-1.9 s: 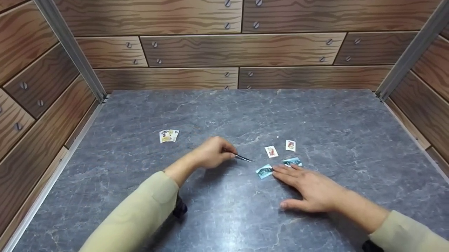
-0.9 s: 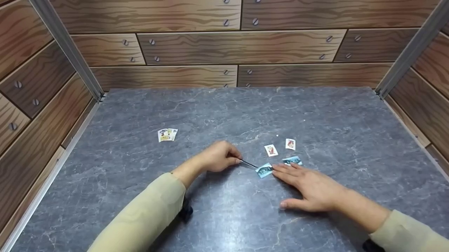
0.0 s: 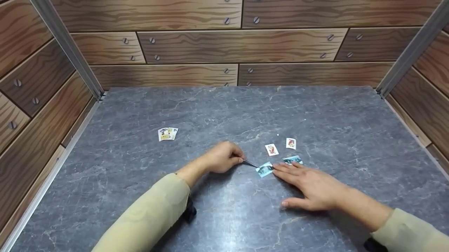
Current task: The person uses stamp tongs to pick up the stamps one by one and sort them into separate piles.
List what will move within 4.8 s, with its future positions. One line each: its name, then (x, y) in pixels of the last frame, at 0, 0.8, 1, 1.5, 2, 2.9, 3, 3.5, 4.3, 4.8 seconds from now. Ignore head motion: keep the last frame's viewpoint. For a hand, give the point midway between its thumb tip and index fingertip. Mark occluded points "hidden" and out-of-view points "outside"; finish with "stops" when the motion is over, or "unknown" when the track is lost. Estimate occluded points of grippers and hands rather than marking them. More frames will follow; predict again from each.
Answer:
metal stamp tongs: (248, 162) (243, 154) (238, 150) (219, 138) (197, 129) (184, 128) stops
blue stamp: (265, 169) (260, 160) (257, 153) (237, 139) (213, 127) (200, 126) (200, 126) (200, 130) stops
left hand: (249, 164) (244, 157) (239, 152) (220, 141) (199, 134) (187, 134) stops
right hand: (282, 188) (305, 179) stops

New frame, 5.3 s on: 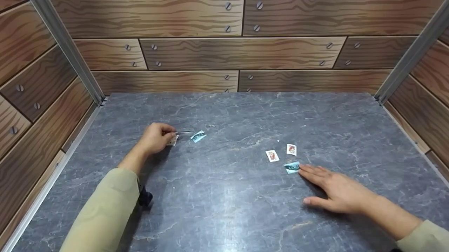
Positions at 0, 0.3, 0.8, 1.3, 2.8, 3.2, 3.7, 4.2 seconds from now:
metal stamp tongs: (181, 132) (185, 131) (228, 145) (263, 158) (276, 164) (277, 164) (265, 155) (242, 143)
blue stamp: (293, 167) (293, 167) (293, 167) (293, 167) (293, 167) (292, 167) (286, 156) (261, 140)
left hand: (183, 137) (187, 136) (229, 147) (264, 160) (275, 164) (275, 164) (264, 158) (241, 147)

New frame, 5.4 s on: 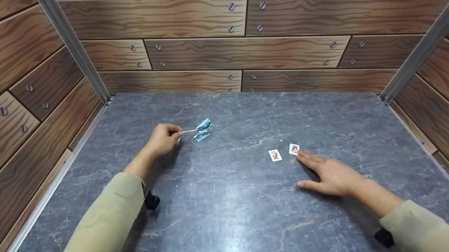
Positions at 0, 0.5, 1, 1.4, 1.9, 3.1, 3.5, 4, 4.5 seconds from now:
metal stamp tongs: (188, 131) (187, 136) (188, 136) (189, 135) (187, 131) (233, 136) (258, 143) (275, 146) (278, 148)
blue stamp: (203, 125) (202, 131) (203, 131) (204, 134) stops
left hand: (190, 137) (189, 142) (190, 140) (191, 139) (189, 136) (234, 140) (259, 145) (275, 148) (278, 149)

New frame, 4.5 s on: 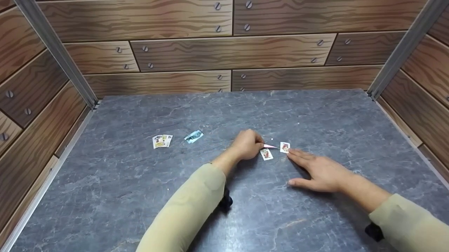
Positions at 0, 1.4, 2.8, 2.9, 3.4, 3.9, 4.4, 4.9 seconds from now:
metal stamp tongs: (269, 146) (249, 138) (194, 157) (193, 160) (191, 164) (192, 164) (190, 162) (185, 160)
white stamp with red picture: (285, 147) (265, 138) (211, 156) (210, 159) stops
left hand: (269, 148) (248, 142) (195, 161) (195, 163) (192, 166) (193, 166) (191, 164) (186, 162)

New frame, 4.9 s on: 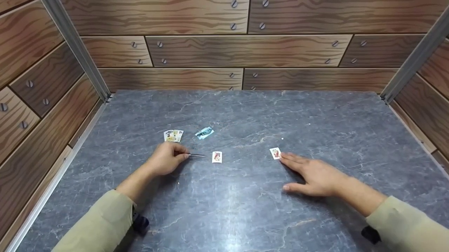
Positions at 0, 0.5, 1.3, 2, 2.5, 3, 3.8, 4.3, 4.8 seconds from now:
metal stamp tongs: (195, 155) (213, 143) (257, 148) (259, 149) (261, 149) (237, 144) (190, 143) (189, 148) (191, 149)
white stamp with red picture: (276, 153) (276, 153) (276, 153) (276, 153) (276, 153) (254, 147) (207, 145) (205, 150) (207, 153)
left hand: (197, 158) (215, 146) (257, 149) (260, 151) (260, 150) (238, 146) (192, 146) (189, 150) (192, 153)
right hand: (286, 173) (286, 173) (287, 174) (286, 174) (286, 173) (274, 173) (235, 176) (227, 178) (226, 178)

